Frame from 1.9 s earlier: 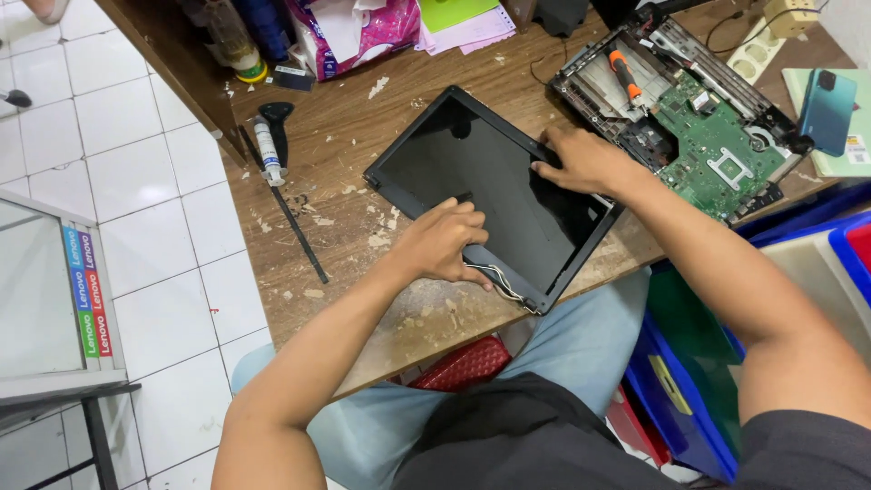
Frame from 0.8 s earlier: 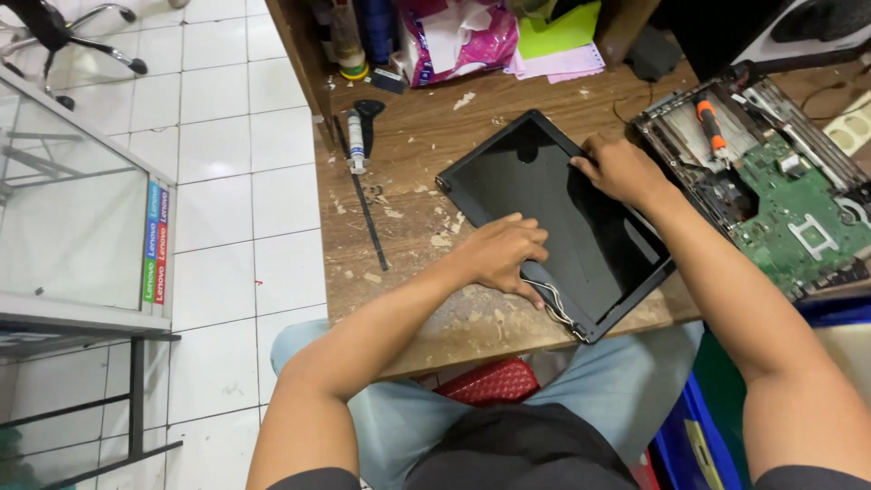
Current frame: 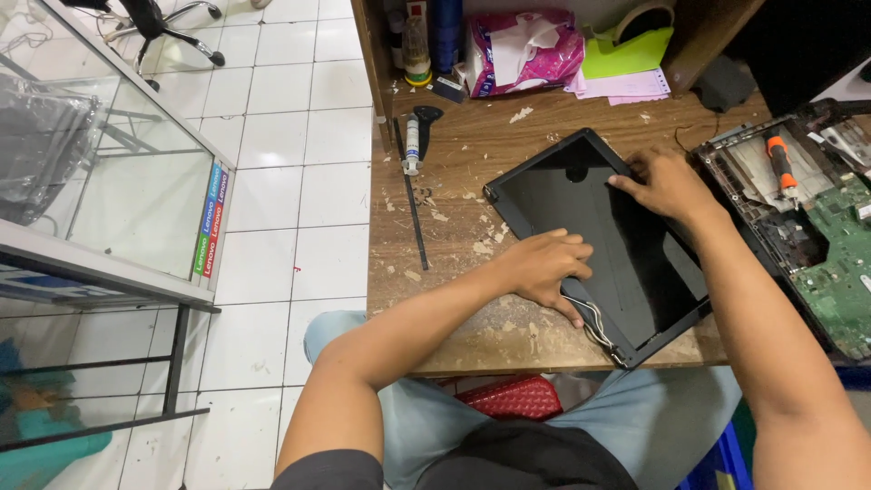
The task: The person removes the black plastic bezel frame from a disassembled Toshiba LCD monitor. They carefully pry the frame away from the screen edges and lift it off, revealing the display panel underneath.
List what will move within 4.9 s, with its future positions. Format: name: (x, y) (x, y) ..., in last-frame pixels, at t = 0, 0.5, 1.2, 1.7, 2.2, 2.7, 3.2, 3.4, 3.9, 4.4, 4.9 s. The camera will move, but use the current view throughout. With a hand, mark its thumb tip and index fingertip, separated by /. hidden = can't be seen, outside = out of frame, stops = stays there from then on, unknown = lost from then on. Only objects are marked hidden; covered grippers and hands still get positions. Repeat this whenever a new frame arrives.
left hand: (577, 332)/(567, 284) (579, 332)/(575, 281) (580, 331)/(568, 281) (579, 329)/(574, 279) (581, 330)/(572, 276) (565, 318)/(553, 261) (569, 308)/(553, 257) (568, 281)/(545, 249) (567, 258)/(539, 242) (567, 256)/(537, 243) (570, 259)/(545, 240)
right hand: (608, 178)/(629, 164) (621, 176)/(636, 178) (619, 176)/(635, 171) (613, 169)/(620, 158) (605, 171)/(624, 164) (608, 171)/(622, 161) (609, 172)/(619, 159) (609, 171)/(617, 159) stops

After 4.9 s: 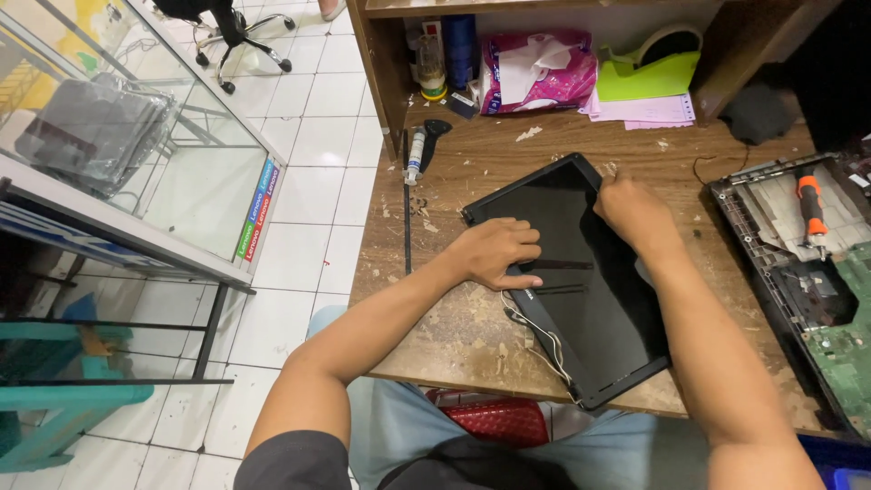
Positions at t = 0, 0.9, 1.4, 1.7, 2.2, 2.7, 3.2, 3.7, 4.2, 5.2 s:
left hand: (541, 284)/(521, 262) (547, 272)/(552, 245) (546, 272)/(551, 247) (546, 271)/(550, 247) stops
right hand: (608, 198)/(616, 191) (601, 201)/(610, 192) (594, 209)/(610, 179) (591, 211)/(610, 185) (586, 195)/(608, 195) (593, 203)/(606, 188) (584, 187)/(604, 178) (580, 186)/(594, 177) (573, 184)/(596, 169) (582, 182)/(589, 171)

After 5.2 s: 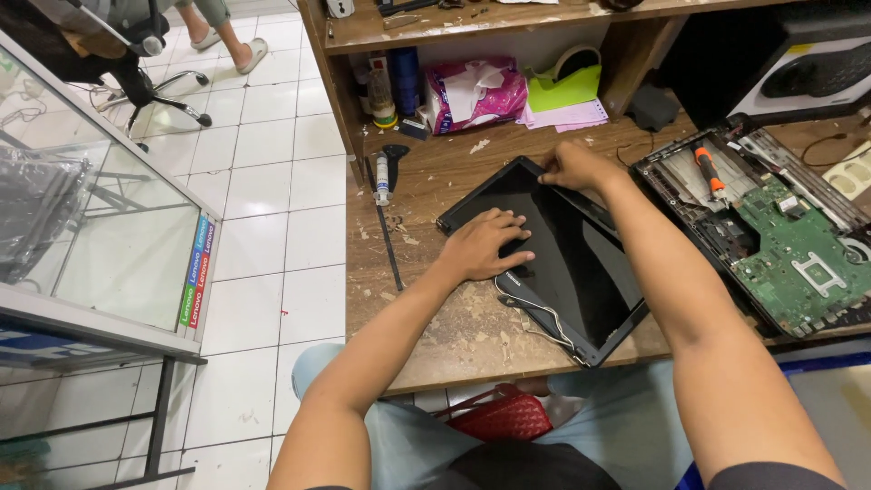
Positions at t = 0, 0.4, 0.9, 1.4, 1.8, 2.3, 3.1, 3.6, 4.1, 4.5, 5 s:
left hand: (532, 257)/(527, 238) (531, 258)/(526, 238) (530, 258)/(524, 239) (532, 264)/(516, 250) (535, 270)/(503, 260) (533, 277)/(500, 264) (538, 284)/(501, 268) stops
right hand: (541, 181)/(543, 172) (535, 190)/(545, 178) (533, 183)/(547, 172) (527, 172)/(535, 163) (520, 176)/(525, 163) (523, 181)/(529, 170) (527, 175)/(519, 158) (526, 173)/(519, 154) (506, 168)/(509, 161) (507, 171)/(511, 162) (495, 183)/(502, 170)

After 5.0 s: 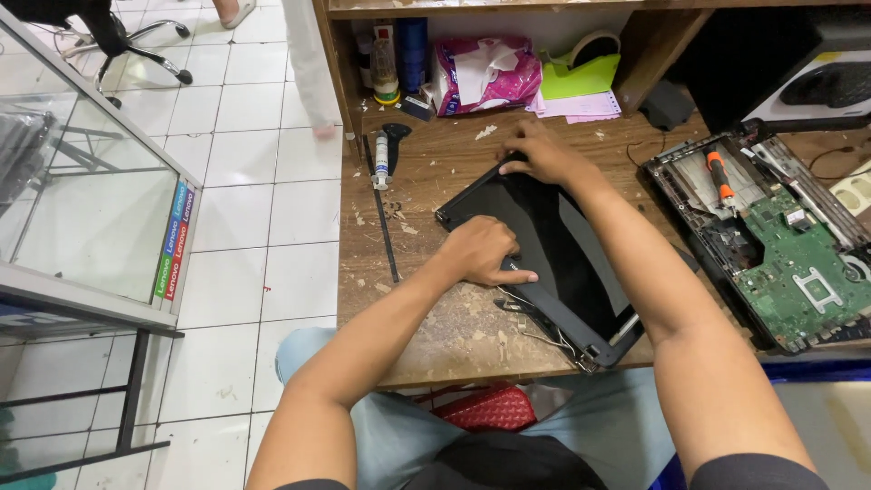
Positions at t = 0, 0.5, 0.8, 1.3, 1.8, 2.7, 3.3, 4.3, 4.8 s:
left hand: (538, 282)/(500, 262) (537, 281)/(501, 261) (538, 282)/(500, 264) (534, 282)/(500, 264) (534, 282)/(502, 262) (523, 281)/(507, 255) (511, 272)/(505, 253) (511, 279)/(501, 262) (515, 268)/(507, 252)
right hand: (494, 173)/(502, 159) (492, 169)/(490, 161) (489, 176)/(491, 169) (482, 180)/(484, 170) (491, 179)/(483, 174) (493, 171)/(495, 182) (502, 171)/(494, 163) (516, 183)/(499, 167) (516, 183)/(492, 167)

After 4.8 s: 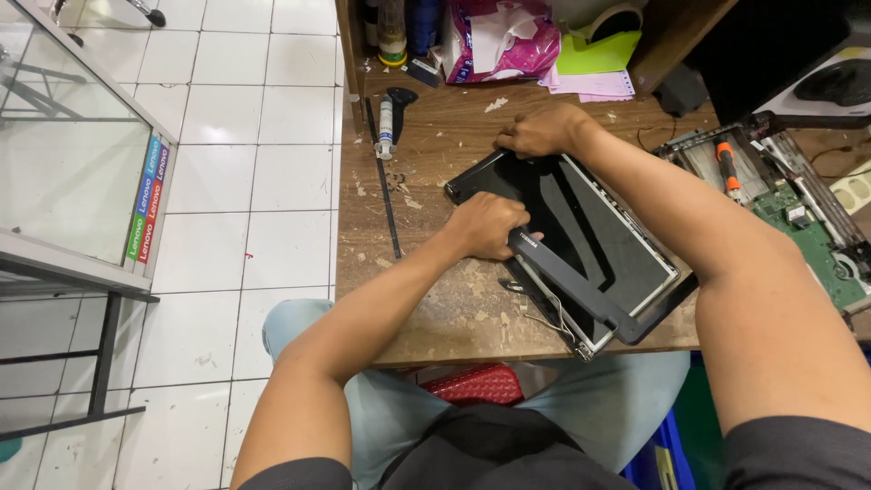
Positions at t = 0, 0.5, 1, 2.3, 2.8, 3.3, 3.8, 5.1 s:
black plastic Toshiba bezel frame: (581, 225) (580, 229) (584, 230) (581, 223) (573, 218) (608, 181) (598, 176) (517, 97)
left hand: (518, 250)/(511, 234) (510, 253)/(511, 237) (515, 250)/(512, 238) (513, 245)/(518, 235) (522, 247)/(537, 226) (535, 208)/(525, 182) (536, 216)/(544, 183) (488, 168)/(482, 146)
right hand: (521, 161)/(497, 143) (515, 163)/(493, 143) (499, 164)/(487, 151) (473, 186)/(446, 180) (479, 164)/(460, 158) (532, 113)/(502, 95) (512, 109)/(479, 95) (633, 131)/(635, 124)

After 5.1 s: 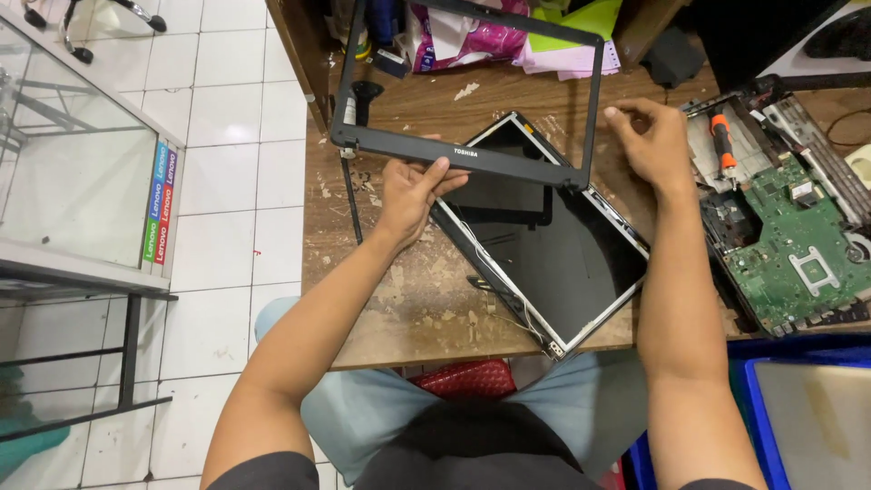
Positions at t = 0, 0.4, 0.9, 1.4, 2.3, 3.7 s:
black plastic Toshiba bezel frame: (471, 84) (463, 84) (490, 64) (503, 61) (515, 23) (630, 136)
left hand: (445, 162)/(440, 139) (442, 162)/(436, 138) (390, 134)/(399, 119) (386, 115)/(388, 102) (424, 96)/(422, 87) (457, 166)/(456, 159)
right hand: (607, 110)/(611, 102) (584, 139)/(584, 113) (603, 119)/(611, 92) (602, 112)/(612, 88) (584, 122)/(592, 97) (616, 214)/(622, 194)

